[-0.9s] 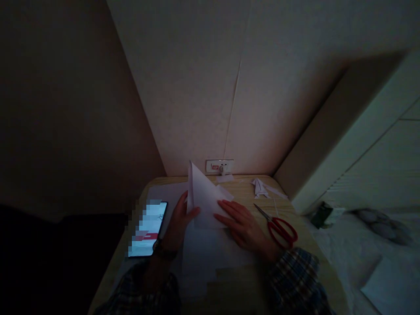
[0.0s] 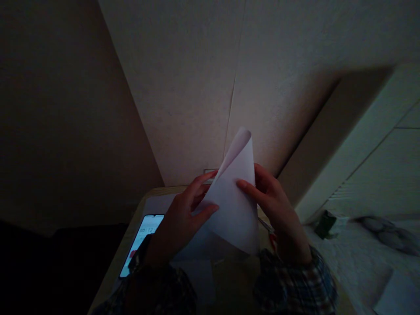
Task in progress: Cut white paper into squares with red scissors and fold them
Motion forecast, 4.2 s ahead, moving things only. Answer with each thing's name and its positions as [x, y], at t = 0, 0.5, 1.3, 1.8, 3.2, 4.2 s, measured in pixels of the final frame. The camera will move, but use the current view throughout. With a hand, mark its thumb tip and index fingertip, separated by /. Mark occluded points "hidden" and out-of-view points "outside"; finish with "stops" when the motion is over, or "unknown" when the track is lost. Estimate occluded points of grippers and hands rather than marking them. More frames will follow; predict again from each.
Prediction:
white paper sheet: [230, 203] [235, 199] [242, 198] [243, 201] [252, 213] [250, 221]
left hand: [221, 205]/[217, 175] [212, 207]/[216, 202] [213, 206]/[217, 206] [211, 210]/[215, 205] [211, 212]/[215, 210] [209, 215]/[212, 213]
right hand: [236, 181]/[234, 169] [244, 182]/[245, 170] [248, 184]/[251, 171] [248, 185]/[253, 170] [280, 174]/[282, 170] [300, 167]/[298, 171]

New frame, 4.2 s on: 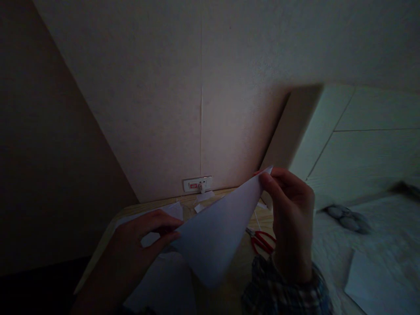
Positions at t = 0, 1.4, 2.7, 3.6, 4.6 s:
white paper sheet: [218, 232] [216, 223] [215, 225] [208, 230] [208, 231]
left hand: [179, 231]/[183, 228] [175, 223]/[183, 217] [174, 225]/[177, 223] [174, 215]/[184, 220] [186, 225]/[192, 225]
right hand: [259, 172]/[257, 176] [245, 182]/[245, 181] [247, 179]/[250, 179] [232, 186]/[237, 184] [231, 187]/[237, 185]

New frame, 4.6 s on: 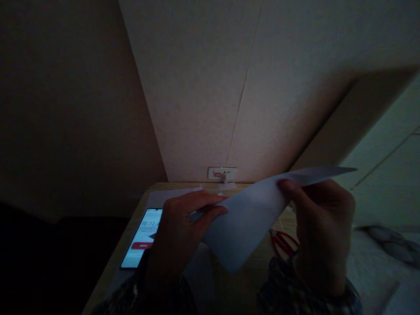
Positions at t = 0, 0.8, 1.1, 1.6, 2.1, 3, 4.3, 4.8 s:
white paper sheet: [246, 217] [226, 226] [225, 226] [226, 226] [229, 211] [222, 196] [218, 212] [199, 198]
left hand: [222, 206]/[230, 207] [210, 201]/[211, 202] [208, 200]/[212, 203] [210, 200]/[211, 200] [205, 196]/[206, 194] [197, 187]/[195, 186] unknown
right hand: [276, 178]/[284, 177] [272, 176]/[275, 179] [277, 177]/[279, 178] [286, 172]/[274, 168] [256, 182]/[251, 189] [241, 182]/[232, 192] [232, 195]/[228, 205] [228, 203]/[220, 206]

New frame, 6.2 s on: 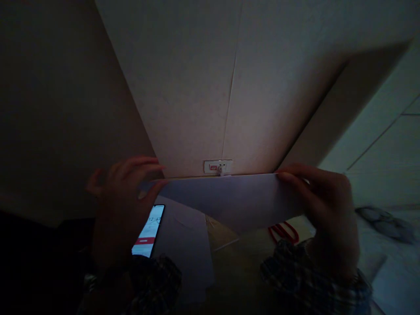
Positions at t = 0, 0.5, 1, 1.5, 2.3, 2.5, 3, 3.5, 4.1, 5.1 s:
white paper sheet: [226, 199] [226, 218] [234, 204] [246, 194] [240, 192] [237, 200] [227, 173] [199, 151] [269, 144] [217, 208]
right hand: [277, 174]/[273, 184] [241, 201]/[233, 211] [282, 182]/[277, 193] [315, 173]/[313, 180] [304, 172]/[300, 180] [294, 176]/[292, 188] [319, 162]/[367, 122] [267, 165]/[250, 172] [275, 173]/[282, 169] [232, 204]/[227, 198]

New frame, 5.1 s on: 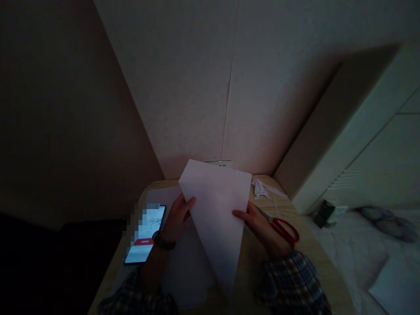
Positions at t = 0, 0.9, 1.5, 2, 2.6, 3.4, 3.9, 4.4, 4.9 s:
white paper sheet: [217, 208] [212, 210] [213, 206] [210, 180] [212, 188] [211, 188] [214, 190] [213, 185] [221, 173]
right hand: [231, 204]/[226, 199] [229, 206]/[225, 203] [236, 205]/[231, 205] [241, 191]/[242, 202] [240, 200]/[241, 210] [240, 202]/[244, 212] [242, 198]/[253, 209] [241, 199]/[251, 209] unknown

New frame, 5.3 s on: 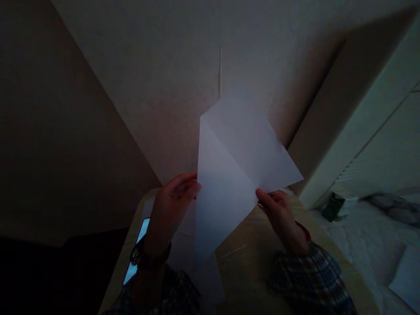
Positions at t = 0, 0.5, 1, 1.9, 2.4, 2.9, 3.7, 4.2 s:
white paper sheet: [236, 166] [230, 160] [234, 163] [247, 163] [253, 162] [245, 165] [245, 167] [259, 161]
left hand: [202, 181]/[201, 179] [199, 182]/[196, 193] [209, 194]/[205, 188] [200, 208]/[201, 204] [194, 205]/[196, 202] [199, 207]/[199, 202] [200, 208]/[199, 204] [194, 205]/[193, 201]
right hand: [253, 188]/[252, 196] [246, 192]/[250, 207] [246, 188]/[247, 204] [252, 187]/[249, 185] [252, 187]/[249, 183] [248, 189]/[245, 184] [241, 195]/[240, 190] [247, 191]/[245, 186]

